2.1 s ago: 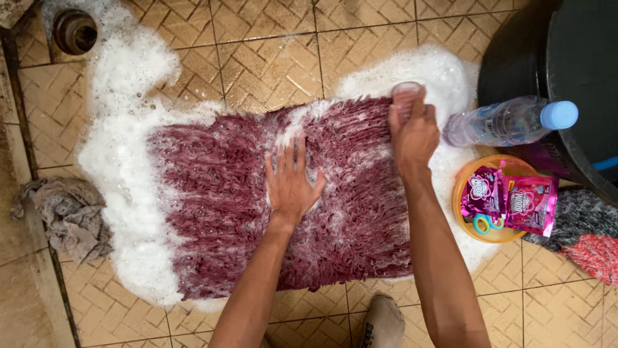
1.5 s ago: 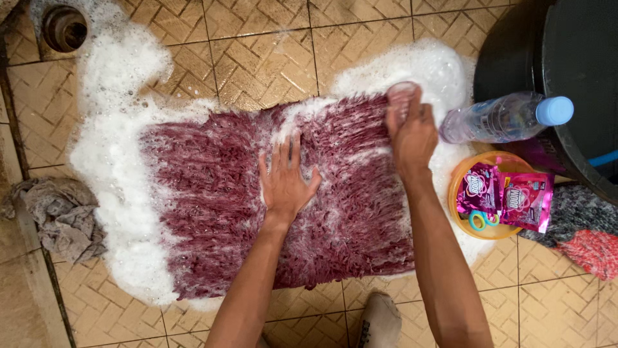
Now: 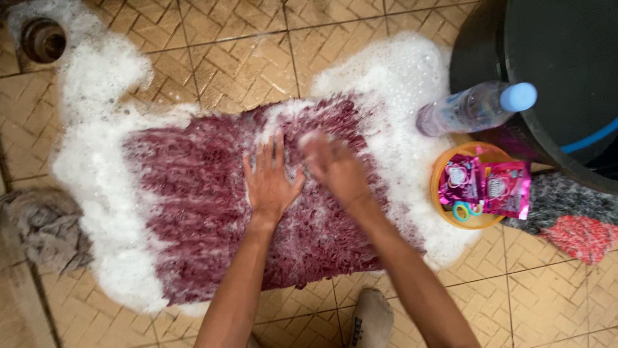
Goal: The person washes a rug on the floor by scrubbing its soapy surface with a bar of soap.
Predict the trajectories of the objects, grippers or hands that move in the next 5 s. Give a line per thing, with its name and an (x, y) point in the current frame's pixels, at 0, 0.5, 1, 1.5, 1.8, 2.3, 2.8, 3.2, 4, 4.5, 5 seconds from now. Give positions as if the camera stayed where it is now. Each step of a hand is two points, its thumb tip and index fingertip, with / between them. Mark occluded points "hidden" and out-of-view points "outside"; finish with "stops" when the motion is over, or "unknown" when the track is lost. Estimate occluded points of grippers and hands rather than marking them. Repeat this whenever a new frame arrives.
pink bar of soap: (318, 151) (316, 153) (345, 148) (375, 149) (351, 170) (327, 193) (322, 207) (392, 197) (325, 233) (348, 235) (370, 234)
left hand: (303, 165)/(280, 131) (303, 165)/(289, 136) (293, 190)/(288, 164) (292, 190)/(285, 162) (292, 190)/(285, 162) (299, 195)/(283, 161) (309, 213)/(306, 186) (304, 215)/(298, 188) (316, 230)/(305, 200) stops
right hand: (315, 157)/(320, 135) (317, 157)/(323, 140) (338, 150)/(353, 141) (361, 148)/(378, 138) (353, 169)/(354, 165) (323, 201)/(331, 185) (321, 213)/(334, 194) (376, 198)/(388, 194) (326, 241)/(330, 226) (343, 236)/(344, 231) (362, 237)/(363, 238)

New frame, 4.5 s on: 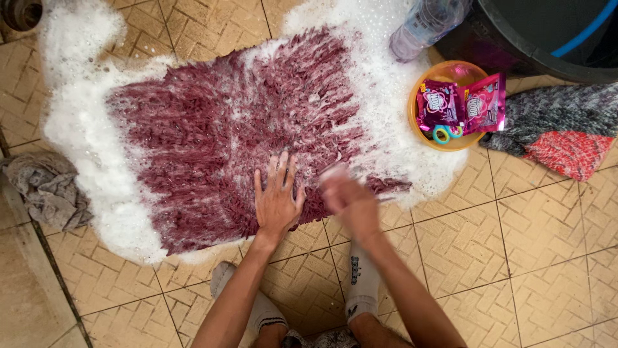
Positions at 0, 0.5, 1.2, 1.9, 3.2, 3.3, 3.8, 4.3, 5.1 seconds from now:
pink bar of soap: (336, 186) (359, 185) (332, 189) (370, 158) (397, 173) (360, 182) (400, 172) (404, 164) (341, 178)
right hand: (331, 187)/(332, 183) (351, 189)/(354, 190) (328, 198)/(324, 192) (360, 159)/(370, 158) (384, 177)/(403, 166) (351, 188)/(363, 177) (385, 177)/(400, 168) (396, 165)/(400, 168) (334, 182)/(345, 173)

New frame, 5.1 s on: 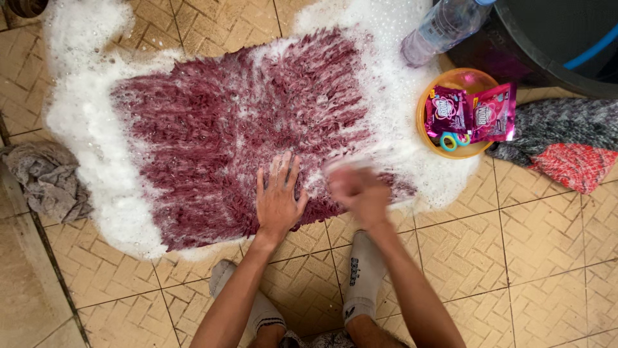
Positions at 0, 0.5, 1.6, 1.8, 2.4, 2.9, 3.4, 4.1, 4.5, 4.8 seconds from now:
pink bar of soap: (344, 180) (401, 153) (379, 131) (318, 143) (331, 123) (395, 91) (362, 109) (374, 93) (306, 111) (375, 66)
left hand: (305, 187)/(296, 157) (304, 188)/(296, 158) (288, 146)/(290, 115) (289, 148)/(291, 116) (289, 151)/(287, 118) (290, 149)/(287, 118) (287, 150)/(284, 118) (295, 119)/(288, 87) (299, 123)/(289, 94) (297, 121)/(289, 93)
right hand: (336, 183)/(348, 175) (389, 152)/(411, 145) (364, 134)/(380, 122) (318, 152)/(323, 125) (328, 127)/(342, 103) (381, 95)/(408, 79) (352, 110)/(367, 92) (358, 92)/(372, 92) (306, 111)/(307, 103) (360, 71)/(381, 55)

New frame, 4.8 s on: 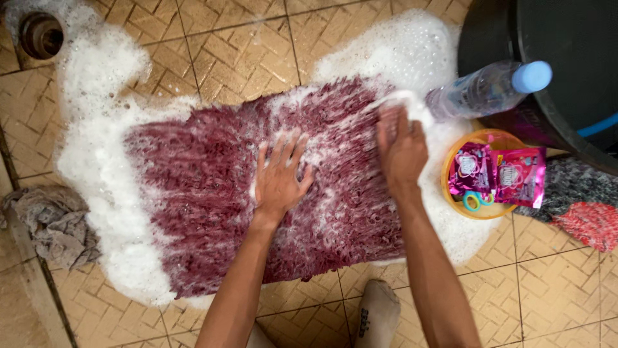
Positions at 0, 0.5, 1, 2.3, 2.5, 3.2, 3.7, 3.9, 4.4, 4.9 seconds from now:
pink bar of soap: (392, 120) (390, 106) (355, 111) (386, 95) (363, 113) (346, 171) (246, 116) (282, 127) (287, 96) (329, 125)
left hand: (310, 167)/(303, 138) (311, 168)/(303, 137) (312, 168)/(303, 137) (314, 166)/(299, 134) (314, 165)/(300, 133) (346, 183)/(329, 168) (259, 124)/(242, 111) (281, 131)/(283, 118) (290, 106)/(280, 85) (299, 127)/(334, 115)
right hand: (377, 124)/(398, 109) (377, 106)/(392, 92) (351, 112)/(360, 103) (370, 101)/(382, 91) (353, 120)/(367, 103) (369, 152)/(359, 145) (357, 157)/(355, 139) (358, 155)/(356, 137) (363, 158)/(360, 140) (364, 159)/(358, 142)

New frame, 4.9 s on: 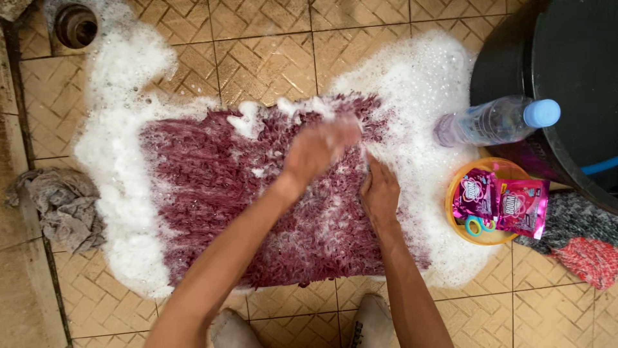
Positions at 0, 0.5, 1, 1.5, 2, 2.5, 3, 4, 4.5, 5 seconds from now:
pink bar of soap: (342, 134) (329, 188) (315, 155) (285, 112) (252, 126) (326, 195) (318, 184) (308, 207) (346, 219) (257, 195)
left hand: (312, 134)/(347, 125) (337, 189)/(318, 175) (313, 148)/(318, 146) (287, 119)/(272, 101) (268, 134)/(256, 128) (323, 189)/(328, 182) (316, 175)/(315, 175) (310, 204)/(310, 207) (330, 213)/(332, 206) (260, 196)/(243, 183)
right hand: (372, 171)/(368, 154) (374, 171)/(369, 154) (377, 172)/(373, 155) (380, 173)/(375, 154) (381, 172)/(377, 155) (364, 166)/(377, 151) (365, 165)/(376, 152) (365, 195)/(365, 180) (374, 195)/(368, 181) (373, 200)/(367, 185)

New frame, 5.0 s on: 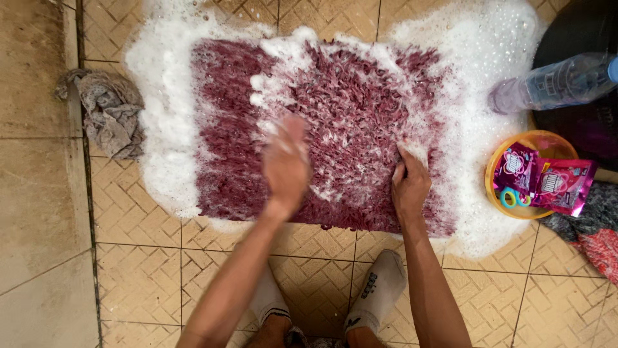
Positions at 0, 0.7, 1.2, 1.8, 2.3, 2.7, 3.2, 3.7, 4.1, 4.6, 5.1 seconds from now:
pink bar of soap: (291, 133) (316, 187) (425, 150) (353, 190) (290, 199) (414, 189) (328, 203) (315, 206) (419, 190) (383, 182) (320, 196)
left hand: (294, 135)/(279, 119) (324, 206)/(323, 170) (293, 188)/(295, 155) (279, 179)/(285, 155) (282, 197)/(274, 170) (276, 195)/(273, 169) (285, 193)/(275, 164) (297, 185)/(301, 160) stops
right hand: (403, 162)/(401, 145) (319, 208)/(318, 183) (415, 153)/(427, 139) (347, 188)/(356, 185) (294, 213)/(294, 198) (402, 189)/(418, 184) (321, 210)/(319, 203) (312, 212)/(320, 200) (418, 187)/(425, 188) (388, 181)/(383, 189) (311, 201)/(317, 195)

